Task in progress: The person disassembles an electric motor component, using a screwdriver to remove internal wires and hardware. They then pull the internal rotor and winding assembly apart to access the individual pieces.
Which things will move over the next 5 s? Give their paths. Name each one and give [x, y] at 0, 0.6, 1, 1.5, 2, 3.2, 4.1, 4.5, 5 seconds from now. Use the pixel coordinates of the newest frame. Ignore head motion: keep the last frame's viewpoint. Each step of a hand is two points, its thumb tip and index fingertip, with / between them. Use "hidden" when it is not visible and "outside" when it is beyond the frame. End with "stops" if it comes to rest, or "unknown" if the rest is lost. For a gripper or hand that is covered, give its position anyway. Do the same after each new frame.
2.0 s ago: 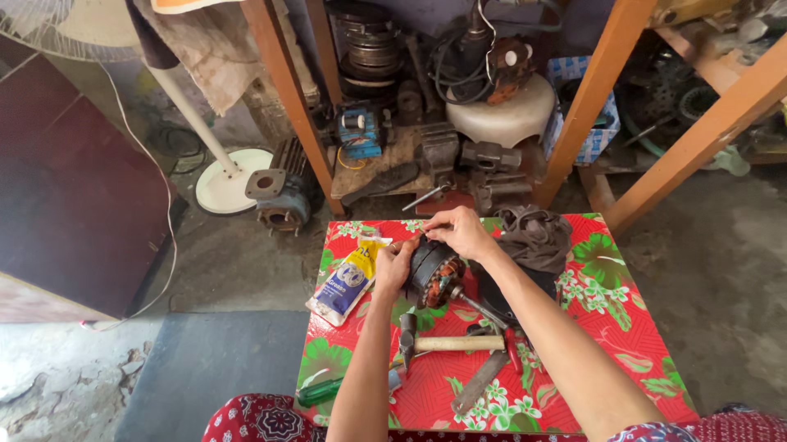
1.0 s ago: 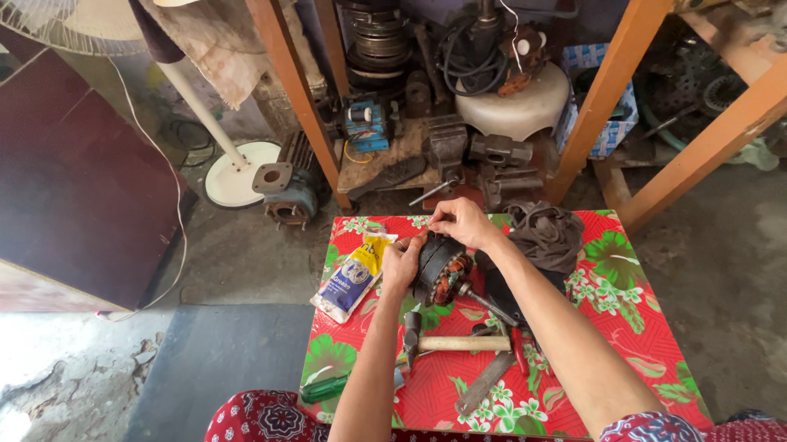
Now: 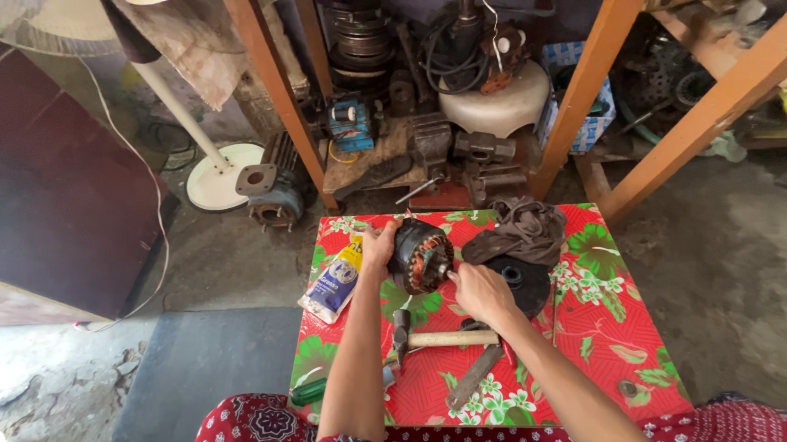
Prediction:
left hand: [397, 220]/[390, 226] [408, 226]/[391, 227] [403, 226]/[402, 237] [406, 226]/[399, 245] [401, 236]/[402, 244] [426, 285]/[385, 226] [419, 279]/[389, 223] stops
right hand: [454, 275]/[467, 285] [456, 276]/[468, 275] [456, 279]/[466, 277] [458, 275]/[471, 284] [461, 262]/[472, 260] [440, 242]/[433, 222] [423, 275]/[430, 222] stops

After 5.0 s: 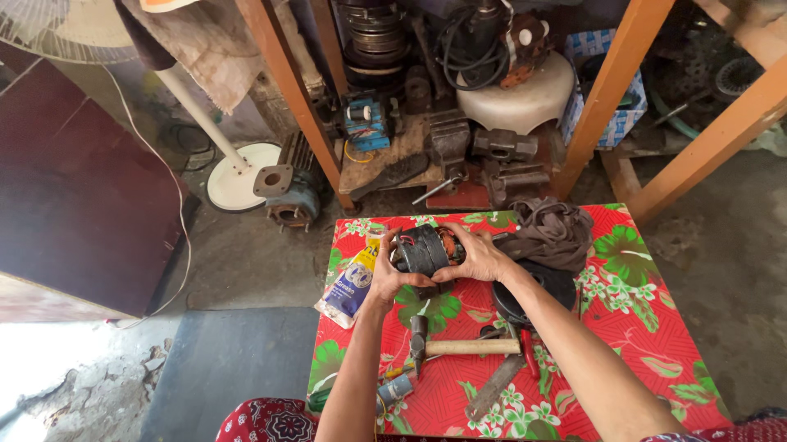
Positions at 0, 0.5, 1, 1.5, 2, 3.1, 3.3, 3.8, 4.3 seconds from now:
left hand: [426, 286]/[398, 228] [426, 286]/[401, 228] [424, 285]/[400, 226] [419, 273]/[397, 229] [420, 277]/[397, 229] [422, 281]/[399, 227] [417, 278]/[398, 227] [415, 277]/[401, 220] [420, 255]/[401, 219]

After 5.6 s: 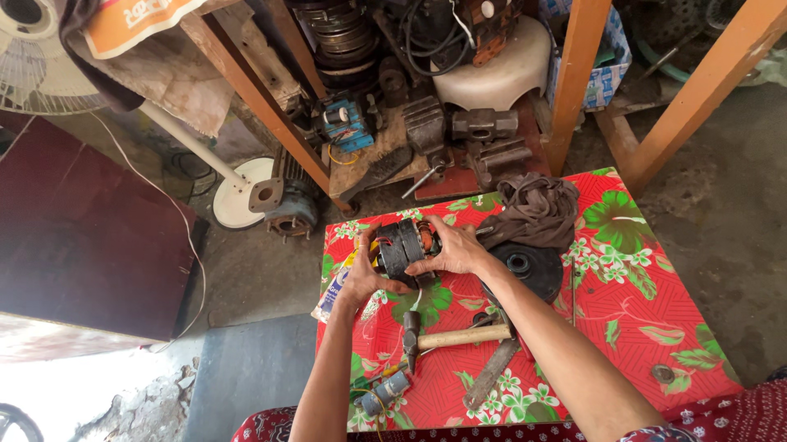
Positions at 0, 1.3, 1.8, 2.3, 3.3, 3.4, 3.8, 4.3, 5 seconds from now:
black electric motor with copper windings: [406, 248] [409, 247] [411, 246] [410, 249] [403, 254] [403, 260] [402, 264] [406, 247] [409, 247]
left hand: [404, 294]/[382, 224] [393, 243]/[381, 240] [390, 238]/[385, 239] [396, 242]/[385, 239] [409, 293]/[387, 222] [410, 291]/[386, 221] [407, 293]/[384, 224] [404, 288]/[389, 217] [401, 284]/[388, 213]
right hand: [413, 278]/[427, 216] [415, 279]/[428, 214] [415, 279]/[429, 214] [414, 280]/[430, 216] [399, 266]/[395, 224] [397, 258]/[391, 242] [385, 252]/[393, 244] [416, 287]/[411, 268] [419, 314]/[418, 291]

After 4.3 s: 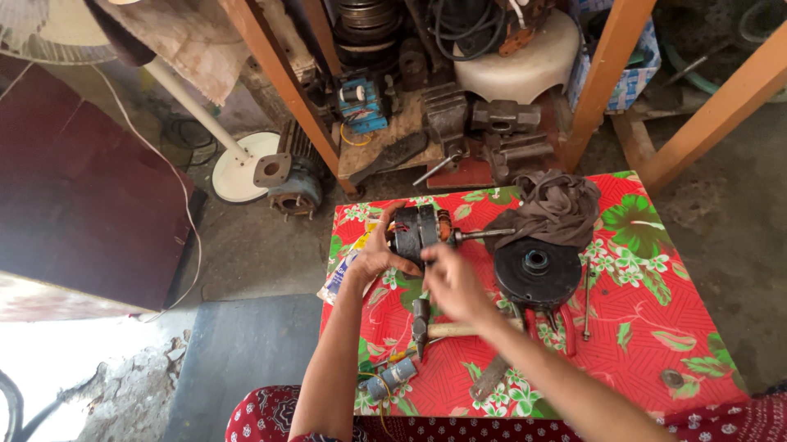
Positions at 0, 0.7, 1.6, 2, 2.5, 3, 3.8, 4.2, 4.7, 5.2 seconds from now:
green-handled screwdriver: [366, 370] [366, 370] [366, 370] [363, 380] [358, 392] [395, 382] [545, 312] [529, 331] [479, 382] [509, 358]
blue-grey capacitor with wires: [391, 378] [391, 378] [391, 378] [404, 415] [421, 429] stops
left hand: [414, 274]/[404, 201] [412, 270]/[403, 196] [414, 272]/[404, 204] [413, 271]/[404, 202] [415, 270]/[409, 204] [414, 271]/[406, 205] [413, 263]/[405, 201] [409, 261]/[406, 200] [409, 257]/[406, 201] [412, 263]/[409, 199]
right hand: [427, 274]/[423, 255] [426, 302]/[427, 278] [417, 349]/[416, 344] [380, 369]/[384, 365] [382, 385]/[375, 377] [424, 376]/[418, 364] [507, 295]/[518, 288] [488, 299]/[508, 306] [456, 337]/[473, 349] [472, 319]/[487, 325]

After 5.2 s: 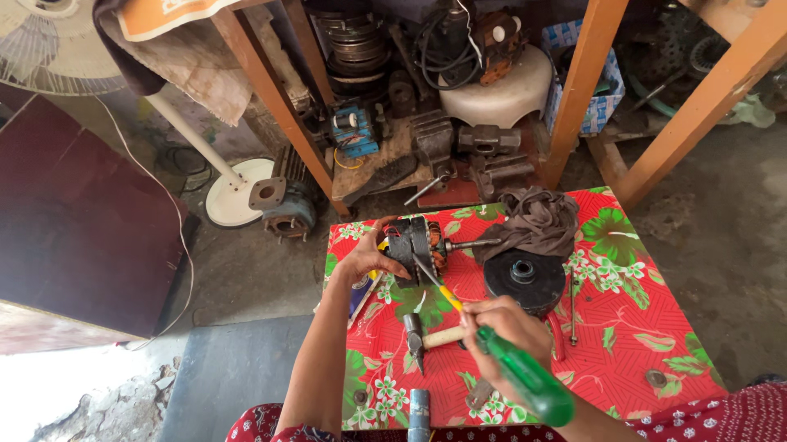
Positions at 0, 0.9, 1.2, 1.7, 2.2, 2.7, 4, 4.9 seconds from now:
green-handled screwdriver: [496, 345] [471, 344] [467, 337] [463, 256] [542, 214] [532, 260] [560, 255] [454, 299]
left hand: [404, 277]/[400, 217] [404, 270]/[396, 217] [408, 273]/[393, 213] [400, 233]/[393, 229] [394, 225]/[387, 229] [396, 222]/[386, 227] [395, 224]/[386, 229] [402, 223]/[392, 227]
right hand: [462, 317]/[476, 322] [449, 325]/[458, 321] [445, 312]/[456, 309] [440, 247]/[460, 252] [503, 211]/[519, 217] [492, 252]/[497, 256] [518, 249]/[527, 251] [436, 296]/[429, 298]

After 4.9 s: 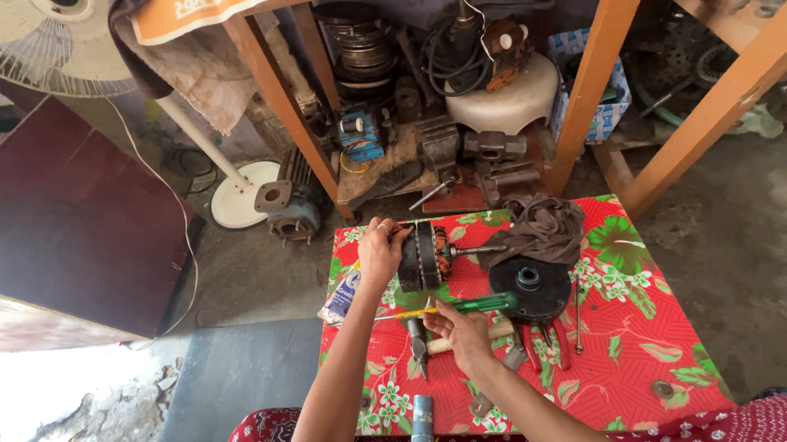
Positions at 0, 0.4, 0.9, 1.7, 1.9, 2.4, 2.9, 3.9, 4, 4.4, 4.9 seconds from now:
black electric motor with copper windings: [422, 255] [421, 257] [419, 259] [420, 267] stops
green-handled screwdriver: [460, 307] [444, 302] [420, 316] stops
left hand: [407, 229]/[397, 233] [405, 230]/[398, 233] [401, 237]/[395, 235] [394, 245]/[392, 244] [399, 242]/[394, 238] [429, 279]/[406, 233] [427, 283]/[406, 230] stops
right hand: [441, 302]/[434, 304] [431, 301]/[431, 316] [411, 297]/[416, 316] [405, 248]/[406, 239] [403, 246]/[409, 238] [404, 251]/[409, 245] [402, 247]/[405, 244] [398, 244]/[400, 238] [402, 248]/[396, 239] [398, 257]/[401, 248] [399, 252]/[400, 245]

